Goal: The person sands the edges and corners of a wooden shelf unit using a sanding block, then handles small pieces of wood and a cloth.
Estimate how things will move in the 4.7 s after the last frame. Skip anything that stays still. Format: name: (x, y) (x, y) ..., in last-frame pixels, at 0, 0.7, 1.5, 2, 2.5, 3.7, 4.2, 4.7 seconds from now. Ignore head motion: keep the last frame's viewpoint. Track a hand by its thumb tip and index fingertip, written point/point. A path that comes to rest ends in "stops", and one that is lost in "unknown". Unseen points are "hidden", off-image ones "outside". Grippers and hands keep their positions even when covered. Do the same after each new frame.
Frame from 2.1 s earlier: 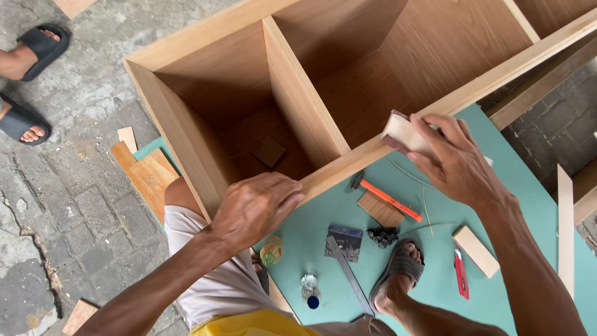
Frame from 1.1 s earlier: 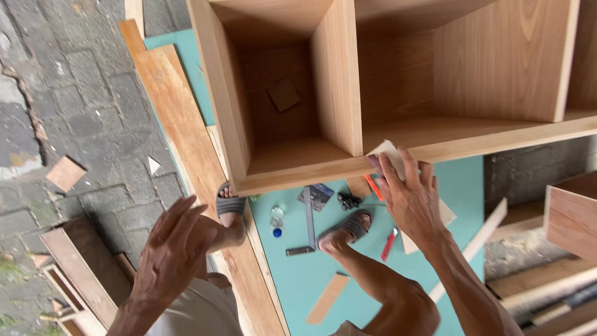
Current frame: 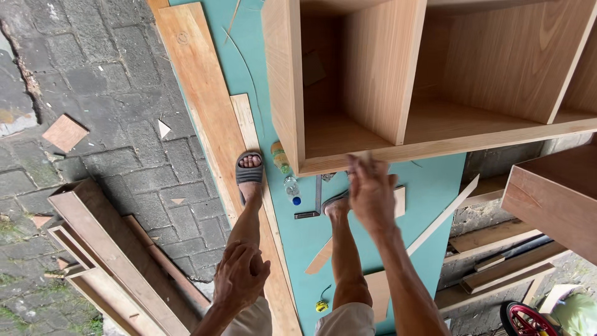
wooden sanding block with sandpaper: (362, 166) (392, 160) (462, 140) (454, 154) (388, 169) (320, 180) (311, 186) (399, 169)
left hand: (268, 266)/(258, 255) (287, 242)/(280, 217) (343, 194)/(359, 161) (336, 200)/(341, 164) (311, 284)/(297, 256) (280, 261)/(271, 249) (279, 262)/(270, 248) (277, 258)/(271, 234)
right hand: (355, 174)/(348, 156) (380, 168)/(387, 153) (453, 149)/(458, 138) (443, 162)/(440, 144) (383, 195)/(375, 159) (310, 192)/(310, 176) (294, 196)/(300, 180) (388, 179)/(388, 158)

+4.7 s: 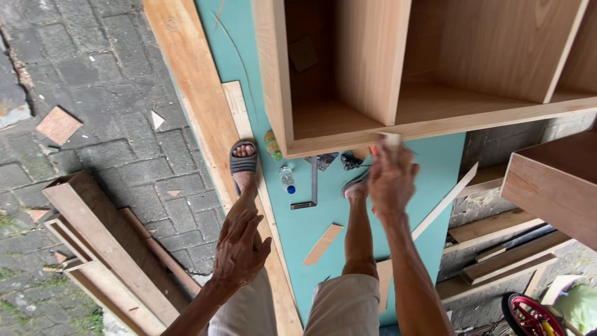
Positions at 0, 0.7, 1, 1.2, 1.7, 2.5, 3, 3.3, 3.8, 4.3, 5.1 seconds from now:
wooden sanding block with sandpaper: (390, 149) (499, 119) (506, 119) (478, 133) (581, 111) (540, 123) (552, 111) (550, 114) (576, 114) (560, 124) (574, 120)
left hand: (267, 240)/(262, 216) (372, 166)/(389, 133) (402, 160)/(422, 130) (432, 150)/(454, 121) (427, 137)/(439, 112) (414, 144)/(422, 111) (411, 130)/(422, 116) (413, 129)/(422, 114) (412, 130)/(419, 114) (422, 128)/(425, 114) (418, 126)/(426, 113)
right hand: (379, 160)/(378, 138) (477, 125)/(475, 112) (502, 126)/(494, 112) (527, 122)/(528, 111) (567, 123)/(569, 113) (524, 131)/(528, 119) (539, 119)/(533, 113) (537, 123)/(533, 113) (557, 119)/(558, 107) (567, 118)/(564, 109) (575, 122)/(567, 113)

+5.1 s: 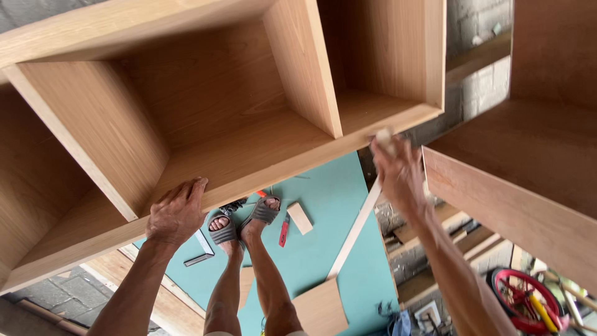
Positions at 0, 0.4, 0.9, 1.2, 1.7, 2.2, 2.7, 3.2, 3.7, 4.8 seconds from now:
wooden sanding block with sandpaper: (386, 146) (389, 138) (379, 142) (412, 123) (436, 131) (415, 158) (406, 189) (423, 168) (388, 143) (364, 151)
left hand: (205, 195)/(204, 181) (204, 195)/(204, 182) (208, 203)/(204, 180) (227, 202)/(230, 171) (380, 151)/(395, 128) (369, 170)/(380, 146) (396, 203)/(396, 194) (424, 199)/(419, 188) (340, 181)/(334, 156) (315, 211)/(312, 165)
right hand: (386, 148)/(379, 137) (379, 151)/(374, 140) (364, 158)/(360, 145) (411, 142)/(403, 125) (438, 146)/(432, 127) (423, 171)/(413, 153) (406, 200)/(396, 194) (425, 155)/(413, 138) (381, 153)/(380, 128) (363, 163)/(363, 137)

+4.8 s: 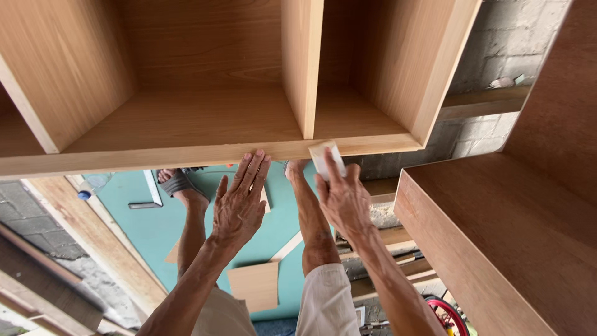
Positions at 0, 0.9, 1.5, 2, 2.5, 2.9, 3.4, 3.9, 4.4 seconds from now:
wooden sanding block with sandpaper: (328, 163) (380, 163) (394, 161) (361, 158) (295, 170) (239, 173) (278, 166) (358, 207) (372, 264)
left hand: (260, 205)/(269, 159) (260, 206)/(269, 160) (259, 207)/(269, 159) (261, 210)/(270, 162) (207, 203)/(204, 160) (164, 206)/(151, 162) (197, 239)/(182, 208) (340, 230)/(337, 208) (349, 241)/(352, 238)
right hand: (323, 174)/(333, 148) (357, 170)/(369, 146) (372, 169)/(381, 144) (349, 174)/(355, 148) (287, 181)/(295, 154) (249, 182)/(258, 153) (266, 182)/(274, 156) (372, 191)/(371, 195) (408, 257)/(371, 240)

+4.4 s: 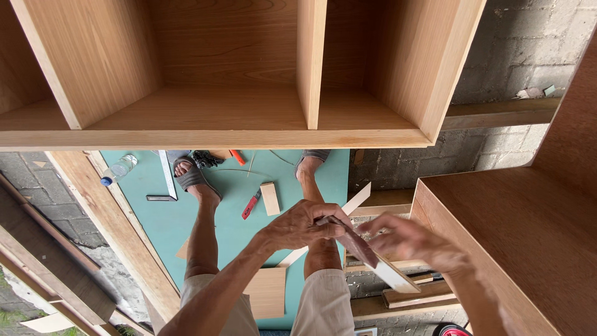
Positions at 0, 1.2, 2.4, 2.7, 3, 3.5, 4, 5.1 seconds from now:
wooden sanding block with sandpaper: (368, 255) (332, 157) (347, 144) (359, 152) (361, 154) (363, 157) (365, 157) (363, 149)
left hand: (344, 229)/(349, 227) (203, 111)/(194, 118) (196, 111)/(190, 118) (198, 111)/(190, 118) (195, 110)/(188, 118) stops
right hand: (404, 246)/(369, 232) (327, 164)/(322, 150) (334, 158)/(334, 143) (350, 160)/(348, 147) (355, 161)/(351, 147) (357, 159)/(352, 145) (361, 163)/(356, 147) (355, 156)/(352, 140)

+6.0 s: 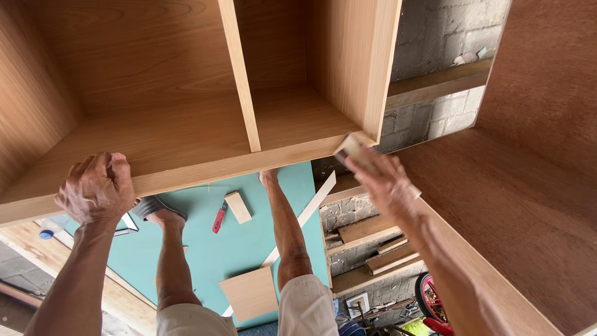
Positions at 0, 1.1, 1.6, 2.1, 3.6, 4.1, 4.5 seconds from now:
wooden sanding block with sandpaper: (362, 157) (339, 151) (312, 155) (326, 159) (334, 162) (250, 171) (249, 167)
left hand: (114, 160)/(115, 171) (117, 161)/(116, 177) (118, 160)/(115, 170) (121, 161)/(118, 169) (113, 157)/(115, 169) (122, 159)/(121, 161) (185, 205)/(178, 175)
right hand: (364, 180)/(346, 159) (338, 172)/(322, 148) (305, 175)/(298, 157) (300, 177)/(302, 158) (325, 181)/(330, 164) (262, 191)/(252, 180) (264, 182)/(247, 175)

